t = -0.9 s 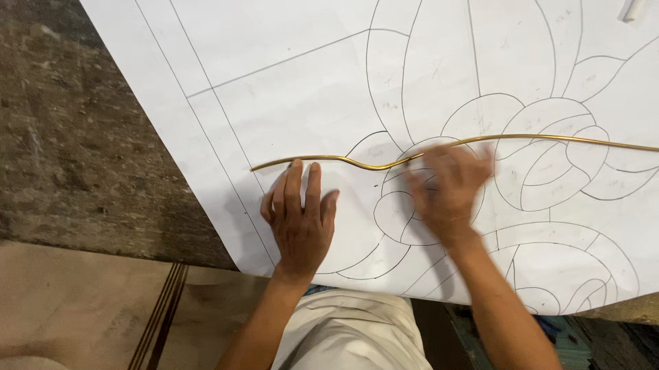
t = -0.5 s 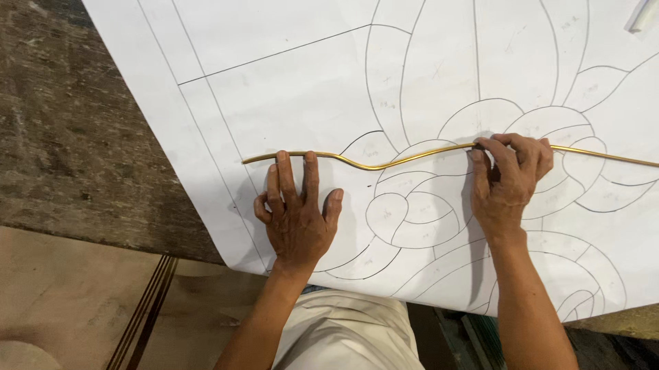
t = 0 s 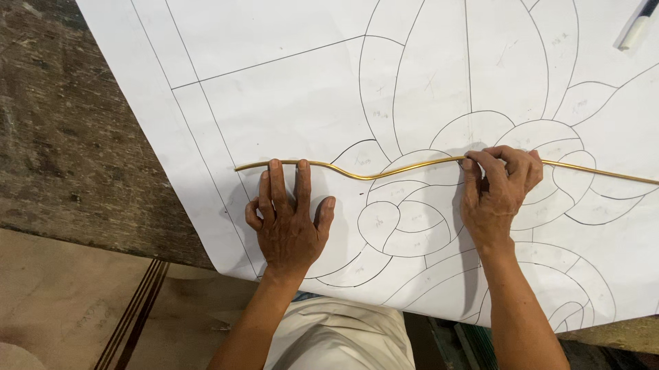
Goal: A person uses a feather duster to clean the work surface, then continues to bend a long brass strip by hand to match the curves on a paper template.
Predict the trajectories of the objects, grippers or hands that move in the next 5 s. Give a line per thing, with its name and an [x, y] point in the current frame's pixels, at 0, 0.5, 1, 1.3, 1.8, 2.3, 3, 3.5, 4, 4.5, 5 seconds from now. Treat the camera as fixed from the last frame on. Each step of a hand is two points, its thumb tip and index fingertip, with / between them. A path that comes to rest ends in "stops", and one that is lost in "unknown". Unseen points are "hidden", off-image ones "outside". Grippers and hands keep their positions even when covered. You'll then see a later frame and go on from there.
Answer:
black marker pen with white cap: [640, 23] [640, 23] [640, 23] [640, 23] [640, 23] [640, 23] outside [367, 63] [214, 168] [240, 187] [238, 189]
long curved brass strip: [437, 161] [433, 162] [413, 168] [408, 169] [411, 168] [431, 164] [454, 158] [398, 174] [387, 174] [369, 181] [373, 176]
left hand: [331, 197]/[302, 163] [331, 197]/[303, 164] [320, 201]/[291, 167] [316, 200]/[290, 166] [320, 200]/[294, 167] [342, 203]/[321, 166] [344, 204]/[324, 166] [332, 207]/[303, 171] [325, 209]/[305, 180] [307, 211]/[296, 194] [304, 211]/[297, 201]
right hand: [474, 156]/[468, 156] [474, 156]/[467, 159] [468, 159]/[460, 158] [476, 163]/[466, 160] [473, 160]/[462, 158] [470, 158]/[463, 159] [633, 8]/outside [382, 115]/[375, 58] [209, 167]/[224, 156] [224, 177]/[227, 169] [220, 178]/[224, 178]

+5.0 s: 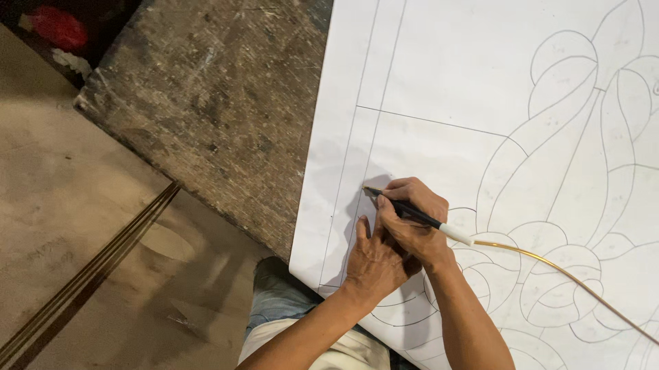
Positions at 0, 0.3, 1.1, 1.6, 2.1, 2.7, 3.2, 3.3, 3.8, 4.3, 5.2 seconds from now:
black marker pen with white cap: [418, 215] [422, 217] [426, 219] [426, 219] [527, 265] [532, 296] stops
long curved brass strip: [507, 247] [511, 247] [515, 247] [513, 248] [535, 254] [552, 257] stops
left hand: [423, 249]/[410, 236] [427, 248]/[410, 239] [429, 249]/[412, 231] [426, 250]/[415, 229] [429, 254]/[441, 219] [442, 254]/[451, 219] [445, 255]/[455, 219] stops
right hand: [379, 195]/[383, 196] [383, 193]/[384, 197] [388, 196]/[387, 198] [387, 197]/[387, 200] [483, 228]/[494, 223] [483, 254]/[490, 261] stops

